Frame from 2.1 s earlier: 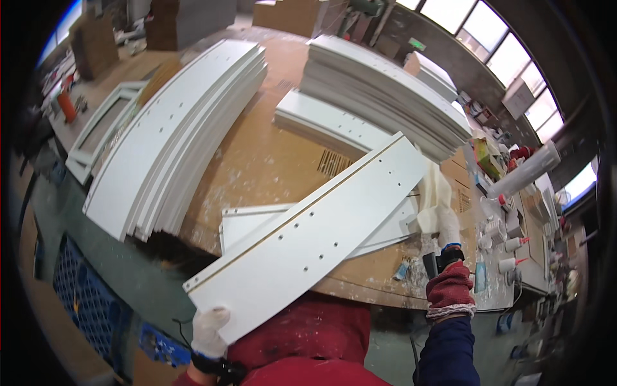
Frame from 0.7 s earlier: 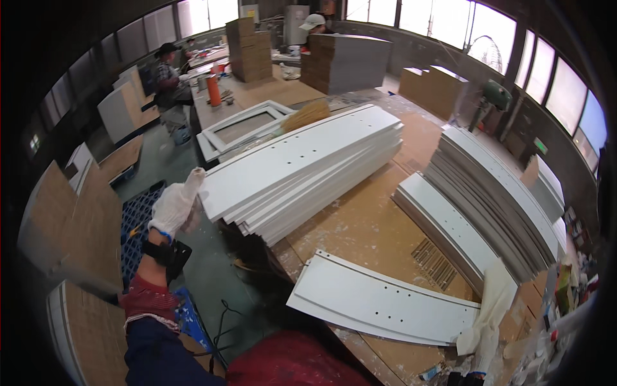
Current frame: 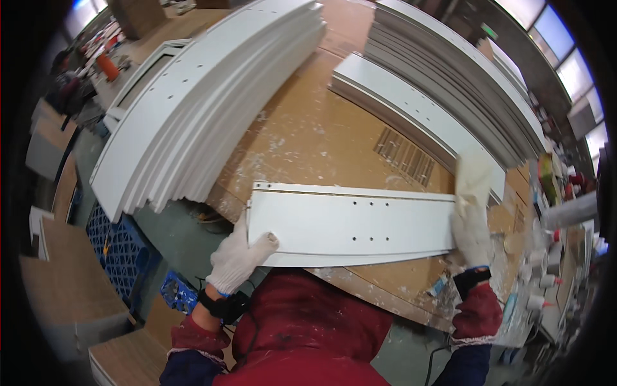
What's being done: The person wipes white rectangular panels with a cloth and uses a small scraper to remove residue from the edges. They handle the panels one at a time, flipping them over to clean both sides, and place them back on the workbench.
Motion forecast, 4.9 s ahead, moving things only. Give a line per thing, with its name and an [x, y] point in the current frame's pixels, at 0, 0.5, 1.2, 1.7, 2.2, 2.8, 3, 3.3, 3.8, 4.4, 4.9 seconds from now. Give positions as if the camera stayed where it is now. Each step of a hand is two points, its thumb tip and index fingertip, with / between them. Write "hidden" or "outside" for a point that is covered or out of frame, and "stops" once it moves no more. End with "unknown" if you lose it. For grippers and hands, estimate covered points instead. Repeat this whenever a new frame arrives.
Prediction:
white rectangular panel: [357, 224] [387, 224] [357, 225] [391, 221] [388, 229] [378, 241] [366, 234] [357, 236] [357, 242] [363, 244] [363, 251]
cream cloth: [472, 183] [364, 166] [404, 171] [270, 209] [507, 244] [507, 244] [507, 244] [507, 244] [500, 245] [495, 246] [498, 228]
left hand: [273, 239]/[246, 211] [252, 239]/[237, 216] [272, 257]/[244, 219] [256, 254]/[238, 217] [275, 262]/[275, 199] [253, 287]/[252, 233] [229, 270]/[210, 233] [218, 280]/[221, 264] [224, 288]/[225, 277] [226, 281]/[233, 284] [232, 289]/[230, 283]
right hand: [457, 213]/[461, 207] [381, 215]/[382, 215] [386, 201]/[390, 188] [327, 217]/[323, 204] [498, 268]/[510, 265] [461, 272]/[477, 259] [484, 271]/[489, 263] [486, 271]/[488, 275] [465, 271]/[464, 263] [477, 264]/[478, 268] [481, 270]/[482, 276]

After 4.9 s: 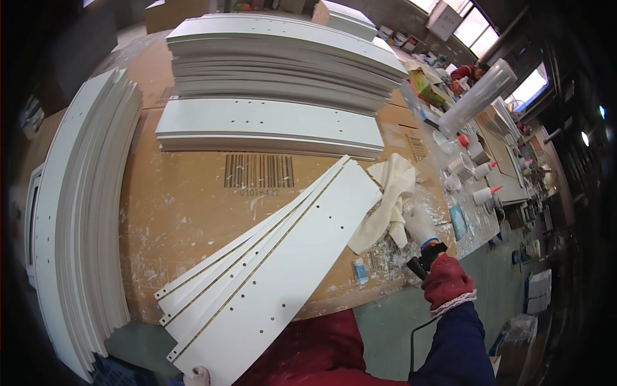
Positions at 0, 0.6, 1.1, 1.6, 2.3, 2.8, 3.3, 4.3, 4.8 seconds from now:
white rectangular panel: [284, 270] [273, 277] [272, 287] [258, 303] [245, 305] [246, 308] [256, 306] [271, 274] [268, 277]
small metal scraper blade: hidden [289, 232] [330, 168] [325, 163] [169, 363] [219, 296] [284, 213] [358, 174] [353, 184]
left hand: [207, 371]/[203, 366] [203, 380]/[198, 372] outside/[189, 383] [208, 374]/[206, 369] [232, 366]/[223, 352] [229, 367]/[229, 362] [215, 382]/[207, 366] [195, 372]/[198, 366] [195, 377]/[203, 372]
right hand: [407, 214]/[412, 216] [312, 238]/[310, 232] [341, 182]/[343, 182] [329, 175]/[331, 172] [196, 361]/[189, 357] [207, 364]/[194, 360] [297, 221]/[295, 214] [364, 182]/[365, 191] [362, 194]/[364, 193]

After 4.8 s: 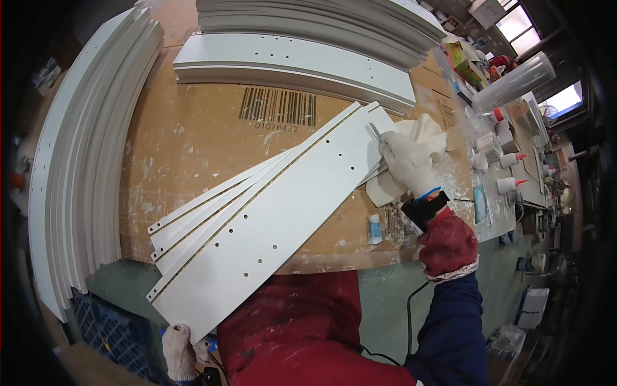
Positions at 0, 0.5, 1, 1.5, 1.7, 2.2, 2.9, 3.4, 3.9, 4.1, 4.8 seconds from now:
white rectangular panel: [270, 220] [265, 226] [260, 233] [265, 232] [254, 237] [235, 256] [223, 265] [253, 241] [208, 230] [228, 228] [266, 238]
small metal scraper blade: [374, 133] [286, 222] [282, 219] [286, 219] [317, 187] [341, 164] [202, 306] [319, 229] [247, 257] [215, 305] [385, 128]
left hand: [178, 326]/[188, 322] [189, 325]/[196, 325] [187, 323]/[198, 324] [188, 326]/[196, 328] [190, 325]/[199, 327] [214, 338]/[209, 315] [204, 332]/[187, 303] [201, 311]/[196, 300] [140, 338]/[145, 322] [159, 350]/[147, 334] [165, 335]/[175, 326]
right hand: [383, 145]/[386, 145] [298, 231]/[289, 232] [292, 231]/[278, 222] [299, 232]/[295, 232] [334, 204]/[332, 199] [349, 177]/[353, 175] [222, 317]/[217, 308] [330, 243]/[327, 238] [278, 273]/[260, 259] [245, 312]/[222, 300] [385, 140]/[385, 136]

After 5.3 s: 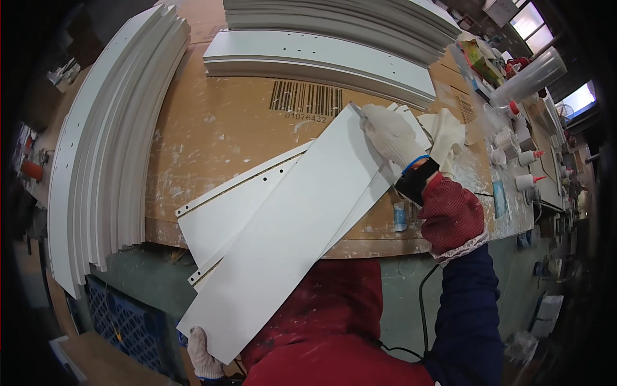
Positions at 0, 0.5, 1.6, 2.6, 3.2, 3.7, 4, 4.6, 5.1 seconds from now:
white rectangular panel: [289, 224] [290, 227] [260, 262] [277, 238] [285, 219] [293, 219] [294, 222] hidden hidden
small metal scraper blade: [358, 111] [360, 96] hidden [393, 193] [409, 214] hidden hidden hidden hidden
small blue putty applicator: [400, 217] [400, 217] [400, 217] [400, 217] [400, 217] [400, 213] [405, 195] [415, 154] [418, 141]
left hand: [193, 329]/[200, 319] [195, 329]/[202, 322] [178, 322]/[209, 298] [194, 310]/[201, 300] [177, 322]/[184, 312] [177, 327]/[184, 316] [177, 330]/[184, 319] unknown
right hand: [365, 123]/[367, 123] [363, 107]/[363, 105] [218, 337]/[202, 329] [392, 213]/[389, 210] [401, 227]/[410, 216] [401, 229]/[402, 205] [407, 215]/[405, 188] [418, 169]/[411, 146] [427, 146]/[418, 131]

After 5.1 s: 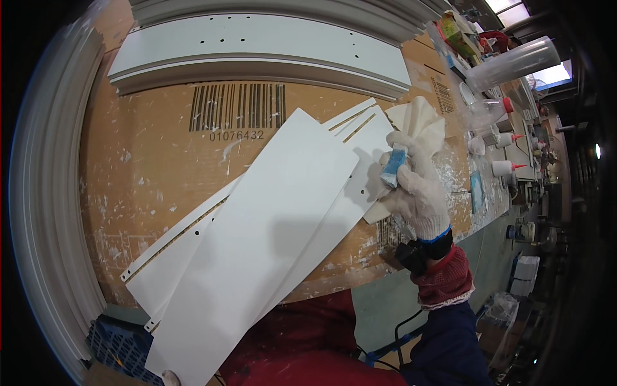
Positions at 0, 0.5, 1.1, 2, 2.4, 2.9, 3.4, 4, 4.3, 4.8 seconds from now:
small blue putty applicator: [393, 166] [395, 163] [374, 151] [304, 97] [314, 85] [310, 89] [316, 91] [475, 131] [498, 190] [492, 147]
right hand: [406, 169]/[392, 140] [402, 161]/[396, 140] [379, 154]/[382, 134] [310, 98]/[306, 80] [315, 89]/[315, 72] [311, 88]/[313, 72] [313, 98]/[316, 80] [474, 131]/[476, 123] [491, 187]/[498, 184] [486, 149]/[492, 142]

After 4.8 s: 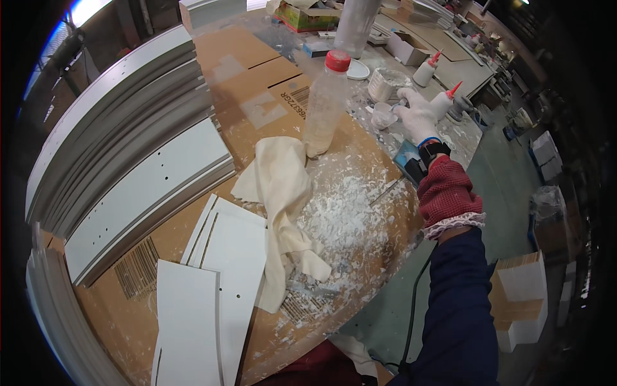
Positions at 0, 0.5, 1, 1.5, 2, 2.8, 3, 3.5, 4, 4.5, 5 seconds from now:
white rectangular panel: hidden hidden hidden hidden [186, 335] [186, 333] [193, 336] [214, 335] [227, 333] stops
small blue putty applicator: [400, 104] [387, 112] [415, 117] [384, 108] [386, 112] [423, 129] [413, 141] [351, 153] [156, 232] [163, 222] [163, 214]
right hand: [399, 109]/[402, 94] [389, 115]/[386, 103] [425, 115]/[422, 111] [389, 111]/[388, 95] [388, 117]/[386, 105] [426, 132]/[423, 122] [418, 146]/[419, 130] [355, 156]/[345, 126] [157, 238]/[151, 212] [163, 229]/[157, 201] [164, 223]/[161, 195]

